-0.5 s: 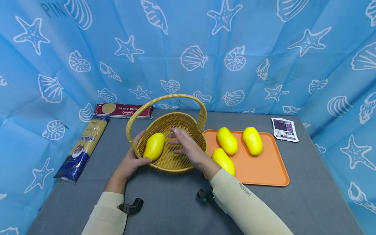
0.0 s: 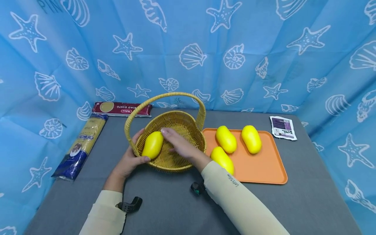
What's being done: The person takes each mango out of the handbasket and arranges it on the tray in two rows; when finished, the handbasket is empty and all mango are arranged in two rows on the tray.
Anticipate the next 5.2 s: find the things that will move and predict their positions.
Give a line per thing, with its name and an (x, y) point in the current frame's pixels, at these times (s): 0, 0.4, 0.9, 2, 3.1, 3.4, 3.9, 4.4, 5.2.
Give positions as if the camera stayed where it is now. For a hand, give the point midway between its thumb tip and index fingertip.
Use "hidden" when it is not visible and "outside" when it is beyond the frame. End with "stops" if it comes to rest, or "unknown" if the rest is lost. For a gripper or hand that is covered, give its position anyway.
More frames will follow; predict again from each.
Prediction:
yellow mango: (153, 146) (153, 145) (154, 148) (157, 146) (174, 148) (182, 150) (201, 152) (221, 155) (245, 159)
right hand: (166, 130) (162, 136) (161, 143) (161, 145) (179, 148) (188, 150) (207, 152) (227, 154) (252, 157)

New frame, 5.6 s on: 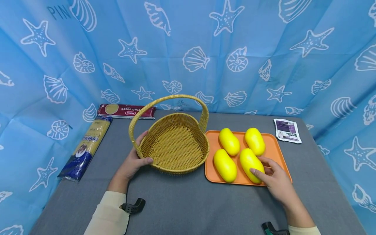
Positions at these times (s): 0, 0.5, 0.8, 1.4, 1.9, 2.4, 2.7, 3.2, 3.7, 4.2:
right hand: (257, 162) (261, 161) (262, 161) (261, 161) (261, 164) (262, 165) (261, 167) (269, 155) (267, 145) (265, 147)

